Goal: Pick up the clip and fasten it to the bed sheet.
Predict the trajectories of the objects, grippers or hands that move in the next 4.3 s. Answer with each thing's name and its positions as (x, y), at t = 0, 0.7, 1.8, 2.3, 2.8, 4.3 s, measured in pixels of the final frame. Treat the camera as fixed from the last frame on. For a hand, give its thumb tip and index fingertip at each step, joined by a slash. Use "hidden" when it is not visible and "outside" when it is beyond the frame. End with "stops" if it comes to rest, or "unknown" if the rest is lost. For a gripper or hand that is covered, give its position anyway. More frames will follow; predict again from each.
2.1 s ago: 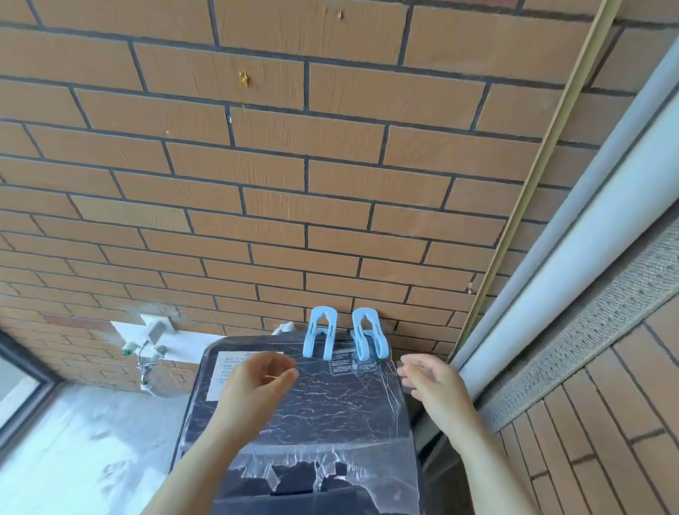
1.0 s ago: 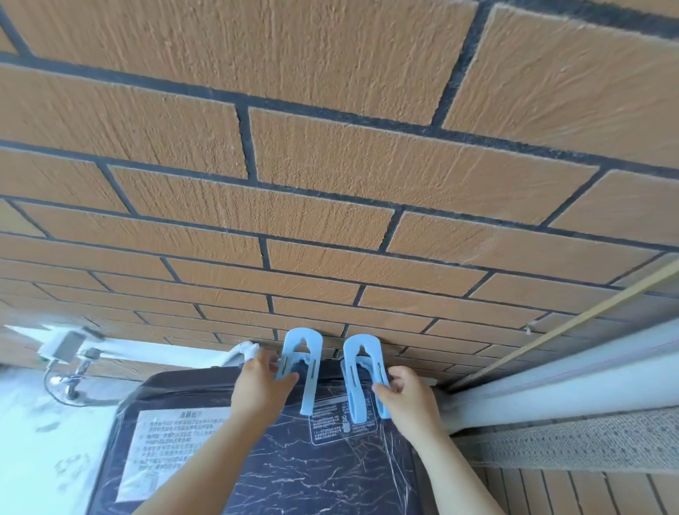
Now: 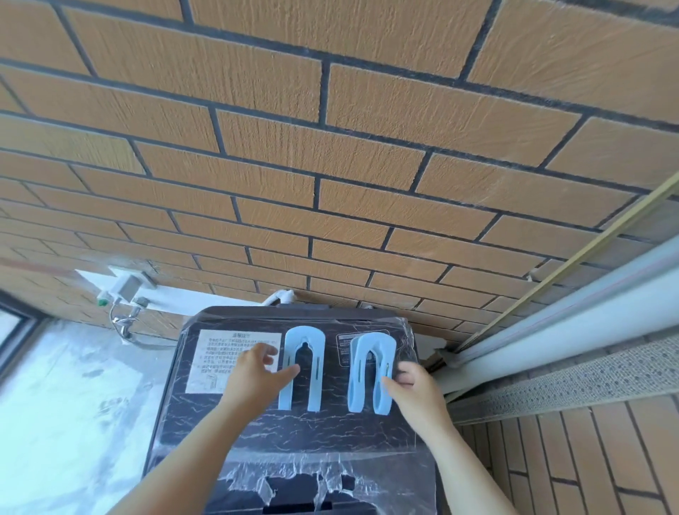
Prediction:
large light blue plastic clip: (302, 364) (303, 379) (340, 415) outside hidden hidden
large light blue plastic clip: (371, 370) (374, 376) (464, 356) (253, 475) hidden hidden
left hand: (297, 361)/(275, 348) (312, 340)/(288, 357) (375, 388)/(312, 336) outside unknown
right hand: (382, 378)/(392, 366) (375, 355)/(380, 357) (459, 341)/(442, 263) (207, 488)/(199, 334) unknown

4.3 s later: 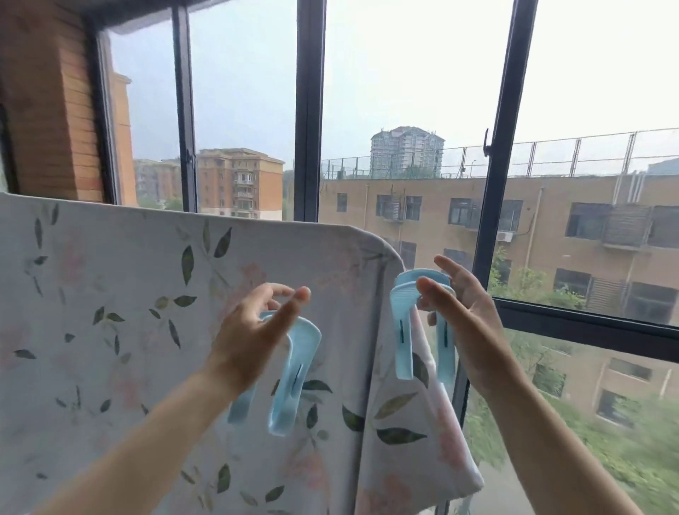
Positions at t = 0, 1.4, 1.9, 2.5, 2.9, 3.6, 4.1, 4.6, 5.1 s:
large light blue plastic clip: (280, 367) (257, 290) (262, 296) (263, 297) (263, 297) (219, 318) (152, 319) (174, 269) (83, 249)
large light blue plastic clip: (422, 322) (354, 193) (339, 217) (327, 215) (328, 213) (328, 213) (328, 213) (328, 213) hidden
left hand: (306, 300)/(300, 291) (300, 265)/(297, 211) (303, 266)/(299, 214) (304, 266)/(299, 214) (304, 266)/(299, 214) (235, 272)/(224, 255) (159, 265)/(161, 257) (155, 274)/(165, 270) (39, 255)/(49, 253)
right hand: (425, 288)/(431, 251) (357, 146)/(367, 146) (338, 174)/(347, 175) (325, 177)/(330, 177) (326, 193)/(341, 179) (280, 274)/(282, 260) (177, 300)/(175, 296) (178, 248)/(192, 247) (61, 222)/(101, 219)

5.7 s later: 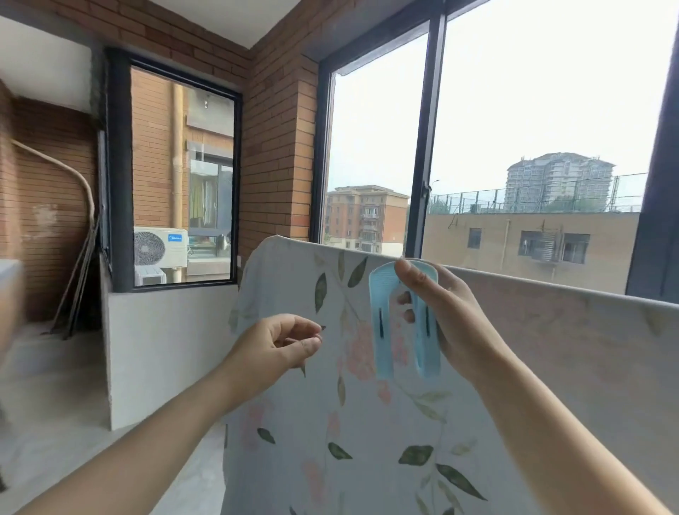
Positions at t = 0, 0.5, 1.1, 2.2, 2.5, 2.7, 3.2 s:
large light blue plastic clip: (403, 316) (303, 258) (264, 230) (272, 206) (281, 218) (282, 229) (274, 227)
left hand: (316, 341)/(320, 333) (250, 285)/(253, 280) (246, 246)/(249, 241) (278, 238)/(283, 236) stops
right hand: (398, 269)/(388, 266) (297, 227)/(304, 226) (266, 202)/(263, 212) (264, 180)/(280, 189) (280, 191)/(283, 196) (284, 202)/(286, 206) (264, 213)/(288, 207)

